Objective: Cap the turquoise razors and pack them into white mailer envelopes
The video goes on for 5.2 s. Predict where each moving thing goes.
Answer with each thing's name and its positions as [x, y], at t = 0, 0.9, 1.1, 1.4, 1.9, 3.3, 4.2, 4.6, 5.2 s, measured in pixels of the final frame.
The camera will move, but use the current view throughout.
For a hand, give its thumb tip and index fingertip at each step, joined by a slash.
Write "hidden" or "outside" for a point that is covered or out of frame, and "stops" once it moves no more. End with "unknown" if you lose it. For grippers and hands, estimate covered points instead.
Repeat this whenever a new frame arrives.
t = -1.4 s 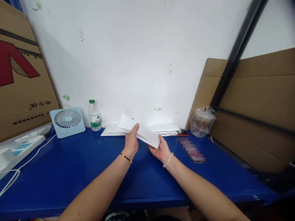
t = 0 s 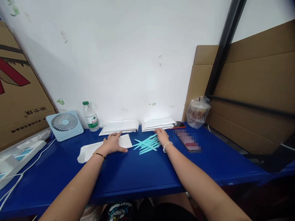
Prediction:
bunch of turquoise razors: [147, 144] [147, 144] [147, 144] [147, 144] [147, 144] [151, 148] stops
left hand: [128, 147]/[124, 133] [141, 135]/[141, 135] [143, 140]/[143, 138] [142, 138]/[141, 139] [141, 135]/[140, 138] [146, 143]/[144, 143] [147, 146]/[144, 145] [143, 139]/[142, 140] [148, 143]/[147, 144]
right hand: [157, 130]/[154, 132] [165, 127]/[163, 124] [164, 129]/[161, 127] [161, 126]/[159, 128] [157, 130]/[157, 130] [153, 141]/[153, 140] [158, 139]/[158, 138] [157, 137]/[158, 138] [156, 142]/[157, 142]

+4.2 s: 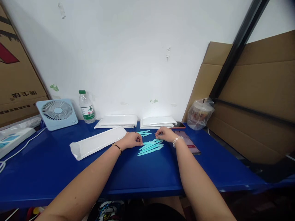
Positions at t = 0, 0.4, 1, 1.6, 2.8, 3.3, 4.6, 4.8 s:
bunch of turquoise razors: [150, 146] [151, 146] [150, 147] [151, 148] [146, 140] [147, 140] [142, 135] [142, 135]
left hand: [144, 144]/[142, 143] [141, 136]/[139, 137] [146, 142]/[144, 142] [138, 135]/[138, 135] [140, 136]/[140, 135] [143, 140]/[142, 141] [150, 147]/[148, 145] [147, 143]/[145, 145]
right hand: [157, 138]/[156, 137] [156, 136]/[157, 137] [154, 141]/[155, 141] [159, 138]/[159, 136] [160, 142]/[160, 140] [154, 140]/[155, 140] [158, 151]/[158, 149] [154, 144]/[155, 143]

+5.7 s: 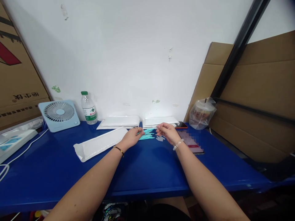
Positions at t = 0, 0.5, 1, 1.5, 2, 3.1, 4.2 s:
left hand: [144, 132]/[143, 136] [145, 133]/[144, 136] [141, 144]/[141, 146] [142, 145]/[142, 147] [137, 140]/[136, 139] [138, 142]/[137, 144] [139, 141]/[138, 140]
right hand: [158, 126]/[158, 128] [157, 127]/[158, 128] [158, 141]/[159, 142] [154, 144]/[154, 146] [162, 139]/[162, 139] [159, 141]/[157, 141] [162, 137]/[160, 137]

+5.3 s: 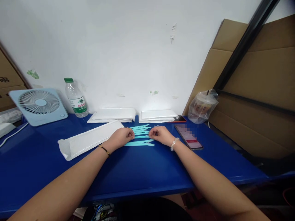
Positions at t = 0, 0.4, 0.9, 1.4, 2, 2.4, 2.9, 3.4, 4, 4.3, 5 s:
left hand: [134, 137]/[132, 138] [131, 134]/[130, 135] [131, 136]/[130, 138] [129, 137]/[129, 138] [130, 135]/[130, 136] [132, 132]/[131, 134] [131, 132]/[130, 133] [132, 136]/[130, 138] [130, 134]/[129, 136] [129, 134]/[128, 136] [130, 132]/[130, 132]
right hand: [152, 136]/[150, 136] [161, 130]/[160, 130] [159, 131]/[158, 131] [152, 124]/[150, 125] [155, 121]/[153, 121] [157, 121]/[159, 121] [155, 123]/[157, 123] [152, 130]/[153, 130] [156, 130]/[156, 132] [154, 133]/[153, 134] [164, 127]/[162, 128]

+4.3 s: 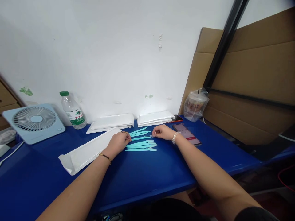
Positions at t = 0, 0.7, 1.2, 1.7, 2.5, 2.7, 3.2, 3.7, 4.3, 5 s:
clear plastic razor caps: hidden [158, 129] [155, 130] [154, 134] [159, 130] [160, 129] [157, 129] [155, 132] [154, 130] [154, 129]
left hand: [130, 140]/[129, 141] [131, 137]/[131, 137] [131, 137]/[129, 140] [131, 137]/[129, 140] [132, 139]/[132, 140] [130, 136]/[131, 134] [129, 137]/[129, 138] stops
right hand: [154, 136]/[154, 136] [163, 129]/[161, 129] [159, 130]/[158, 131] [155, 135]/[155, 134] [153, 133]/[151, 133] [165, 128]/[162, 127] [162, 133]/[161, 133] [158, 132]/[157, 134] [153, 134]/[152, 135] [156, 130]/[156, 130]

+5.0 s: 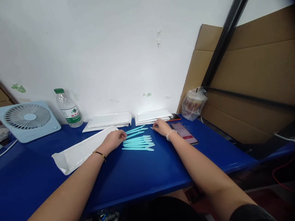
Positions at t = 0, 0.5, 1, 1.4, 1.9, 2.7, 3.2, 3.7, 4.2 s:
clear plastic razor caps: [152, 128] [146, 132] [146, 132] [146, 133] [157, 126] [148, 131] [149, 132] [146, 133] hidden
left hand: [125, 138]/[125, 138] [125, 138]/[126, 138] [125, 138]/[126, 138] [126, 138]/[126, 138] [129, 134]/[130, 130] [131, 137]/[133, 137] [131, 137]/[134, 137] [131, 137]/[133, 138] [137, 148]/[136, 145]
right hand: [153, 128]/[154, 129] [148, 133]/[147, 133] [149, 133]/[148, 133] [149, 133]/[148, 133] [158, 123]/[157, 124] [151, 130]/[149, 131] [154, 131]/[151, 132] [148, 132]/[146, 133] [145, 147]/[142, 143]

